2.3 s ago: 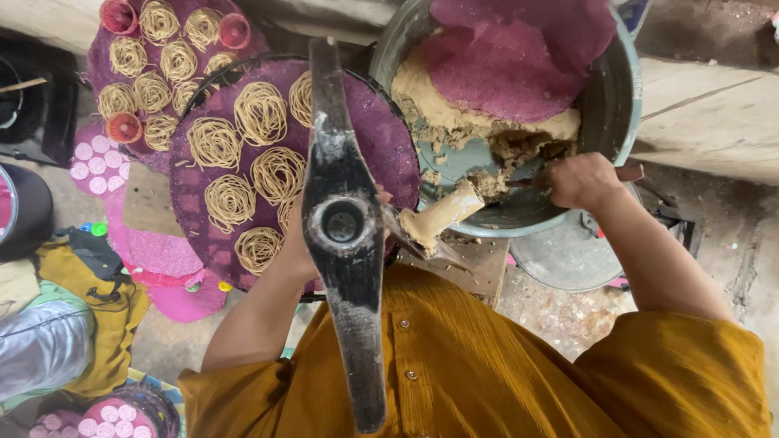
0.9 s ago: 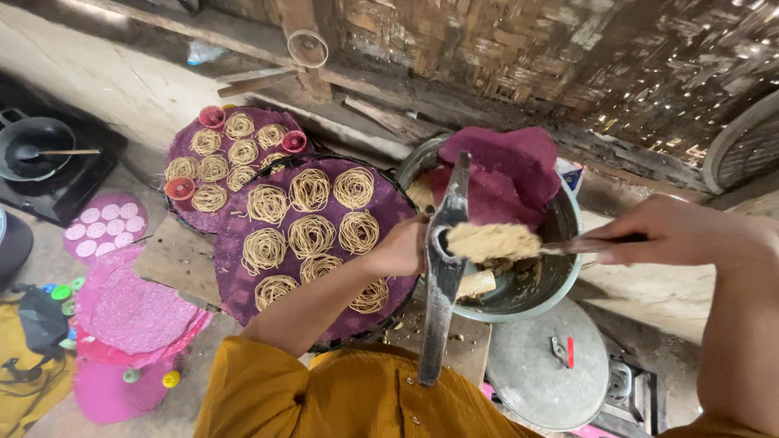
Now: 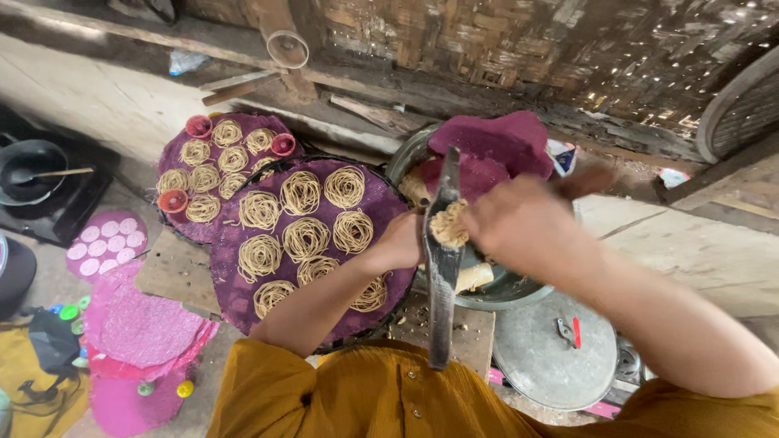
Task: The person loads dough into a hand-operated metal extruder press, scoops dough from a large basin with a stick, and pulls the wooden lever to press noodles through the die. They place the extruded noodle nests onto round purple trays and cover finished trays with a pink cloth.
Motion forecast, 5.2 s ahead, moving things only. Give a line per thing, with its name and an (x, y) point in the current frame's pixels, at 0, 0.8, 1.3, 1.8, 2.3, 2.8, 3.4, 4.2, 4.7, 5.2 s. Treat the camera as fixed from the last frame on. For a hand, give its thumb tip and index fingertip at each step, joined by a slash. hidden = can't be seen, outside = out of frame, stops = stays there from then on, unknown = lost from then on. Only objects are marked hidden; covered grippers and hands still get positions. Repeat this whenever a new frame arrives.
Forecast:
black noodle press barrel with handles: (444, 237) (433, 232) (428, 228) (432, 223) (429, 220) (425, 224) (436, 233) (439, 229) (428, 231) (422, 240)
wooden press plunger with handles: (470, 277) (462, 262) (456, 273) (460, 281) (460, 279) (457, 283) (461, 296) (465, 293) (460, 293) (457, 301)
long wooden dough stick: (557, 192) (584, 185) (558, 153) (561, 154) (557, 148) (555, 152) (576, 172) (577, 175) (566, 169) (571, 177)
left hand: (442, 243)/(436, 239) (430, 242)/(430, 226) (433, 235)/(434, 220) (438, 229)/(433, 204) (437, 227)/(433, 200) (435, 233)/(432, 209) (444, 243)/(438, 215) (443, 242)/(435, 210) (434, 234)/(437, 216) (430, 247)/(431, 229)
right hand: (496, 227)/(489, 219) (565, 200)/(558, 187) (522, 200)/(499, 182) (470, 228)/(477, 213) (478, 225)/(480, 217) (506, 252)/(507, 247) (473, 233)/(479, 222) (492, 244)/(495, 238) (550, 311)/(550, 304) (611, 415)/(606, 408)

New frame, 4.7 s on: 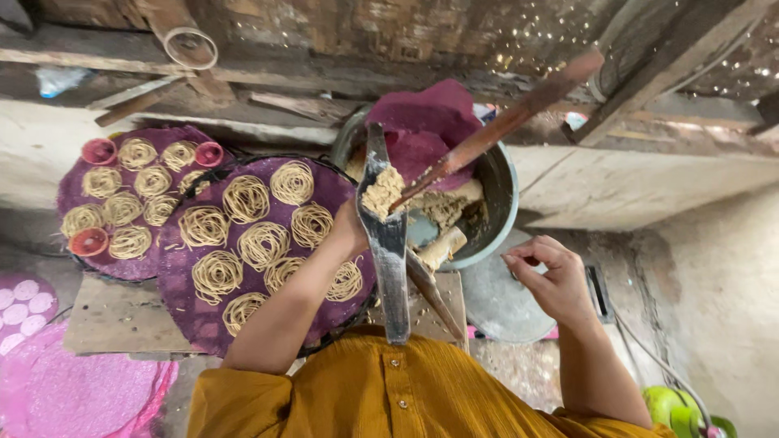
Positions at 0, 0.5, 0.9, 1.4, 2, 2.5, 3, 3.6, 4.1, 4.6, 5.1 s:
black noodle press barrel with handles: (383, 213) (380, 222) (355, 238) (395, 238) (427, 215) (414, 188) (389, 182) (395, 186) (394, 183) (405, 187) (408, 176)
wooden press plunger with handles: (426, 265) (425, 274) (414, 289) (428, 292) (424, 267) (433, 243) (417, 230) (434, 244) (427, 239) (419, 258) (446, 254)
long wooden dough stick: (499, 129) (505, 136) (451, 176) (528, 179) (561, 162) (549, 142) (531, 129) (473, 187) (476, 180) (495, 134) (443, 176)
left hand: (390, 214)/(388, 196) (389, 228)/(387, 210) (377, 237)/(383, 227) (401, 238)/(397, 229) (417, 217)/(413, 209) (407, 193)/(400, 186) (386, 179)/(382, 174) (395, 179)/(392, 181) (395, 177)/(384, 162) (410, 192)/(399, 184) (406, 173)/(400, 166)
right hand: (510, 261)/(509, 255) (574, 341)/(569, 336) outside (616, 346)/(658, 319) (472, 212)/(462, 195) (507, 160)/(511, 152) (503, 142)/(508, 133) (465, 188)/(475, 182) (483, 193)/(490, 186) (430, 181)/(433, 168) (448, 188)/(452, 178)

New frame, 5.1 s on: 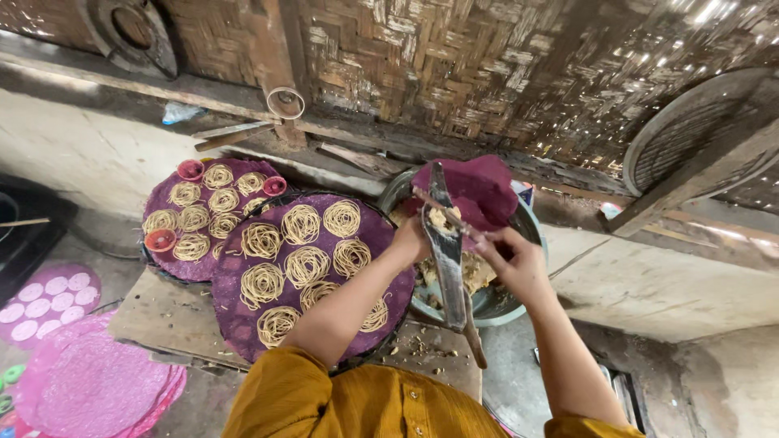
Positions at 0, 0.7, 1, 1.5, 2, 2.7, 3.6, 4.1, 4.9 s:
black noodle press barrel with handles: (443, 234) (428, 229) (429, 230) (373, 197) (363, 185) (455, 268) (331, 197) (365, 247) (404, 251)
wooden press plunger with handles: (469, 314) (452, 309) (446, 297) (444, 280) (451, 250) (484, 233) (423, 208) (475, 278) (433, 248)
long wooden dough stick: (477, 235) (501, 253) (502, 255) (495, 276) (484, 298) (466, 279) (468, 296) stops
left hand: (442, 230)/(437, 224) (434, 225)/(430, 224) (440, 229)/(438, 215) (397, 224)/(406, 200) (392, 205)/(394, 179) (472, 254)/(468, 224) (376, 200)/(364, 168) (390, 270)/(393, 194) (416, 280)/(416, 256)
right hand: (481, 246)/(485, 239) (503, 261)/(508, 257) (507, 260)/(514, 255) (492, 275)/(499, 270) (499, 306)/(506, 304) (482, 286)/(485, 289) (513, 264)/(515, 257) (507, 308)/(443, 273) (412, 307)/(445, 246)

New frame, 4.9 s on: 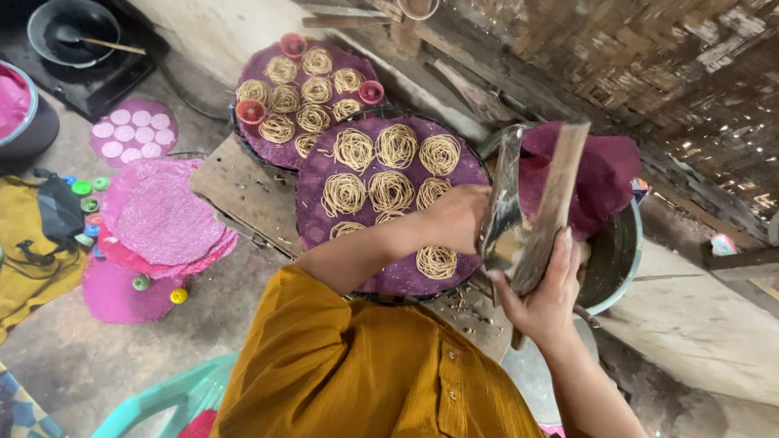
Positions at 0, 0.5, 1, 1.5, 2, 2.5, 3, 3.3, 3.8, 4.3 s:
black noodle press barrel with handles: (502, 213) (500, 213) (497, 215) (495, 221) (487, 221) (488, 225) (554, 226) (566, 251) (525, 253) (529, 260)
wooden press plunger with handles: (545, 225) (556, 211) (528, 206) (530, 225) (525, 234) (527, 246) (580, 228) (591, 251) (543, 229) (545, 231)
left hand: (502, 247)/(513, 223) (487, 103)/(541, 61) (456, 68)/(508, 64) (443, 72)/(496, 66) (438, 75)/(493, 69) (513, 215)/(510, 216) (492, 217)/(485, 216) (430, 160)/(431, 127) (155, 281)/(178, 255) (171, 291)/(187, 276)
right hand: (491, 274)/(565, 229) (571, 295)/(513, 244) (552, 265)/(524, 262) (553, 291)/(537, 275) (539, 298)/(534, 277) (538, 313)/(538, 282) (564, 280)/(559, 271) (570, 275)/(557, 273) (533, 252)/(526, 248) (545, 253)/(546, 236)

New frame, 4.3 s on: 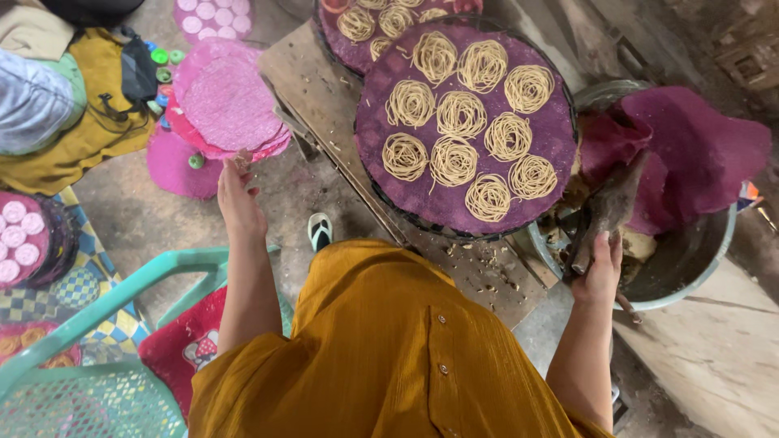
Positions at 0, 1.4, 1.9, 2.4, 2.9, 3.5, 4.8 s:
black noodle press barrel with handles: (582, 234) hidden hidden hidden hidden hidden (577, 201)
round pink-purple cloth sheet: (231, 97) (231, 97) (233, 103) (211, 45) outside outside (563, 10)
left hand: (222, 156)/(238, 148) (270, 156)/(270, 146) (269, 137)/(266, 136) (199, 45)/(205, 33) outside (351, 41)/outside (421, 24)/outside
right hand: (604, 229)/(610, 214) (390, 254)/(411, 211) (386, 228)/(400, 191) (361, 177)/(370, 144) (339, 159)/(344, 142) (394, 125)/(418, 58) unknown

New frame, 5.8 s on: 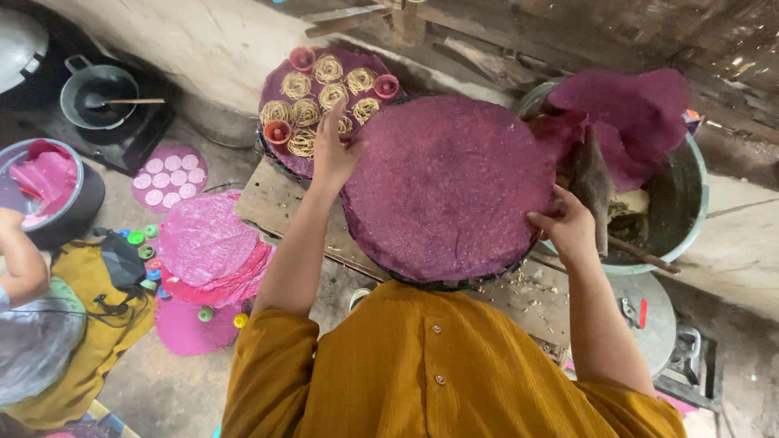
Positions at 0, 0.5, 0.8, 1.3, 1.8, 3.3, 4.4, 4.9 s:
black noodle press barrel with handles: (576, 189) (576, 192) (573, 201) (521, 191) (430, 225) (430, 225) (449, 204) (515, 230)
wooden press plunger with handles: (593, 183) (591, 181) (589, 182) (557, 176) (458, 209) (469, 235) (479, 193) (543, 204)
left hand: (366, 141)/(341, 91) (362, 167)/(335, 118) (353, 186)/(334, 133) (355, 119)/(378, 94) (351, 92)/(406, 75) (438, 176)/(460, 188) (446, 214)/(455, 179) (519, 235)/(515, 225)
right hand: (531, 216)/(550, 184) (570, 200)/(612, 192) (569, 208)/(583, 214) (583, 264)/(552, 238) (525, 242)/(510, 272) (533, 297)/(527, 299) (534, 236)/(505, 254) (540, 209)/(570, 168)

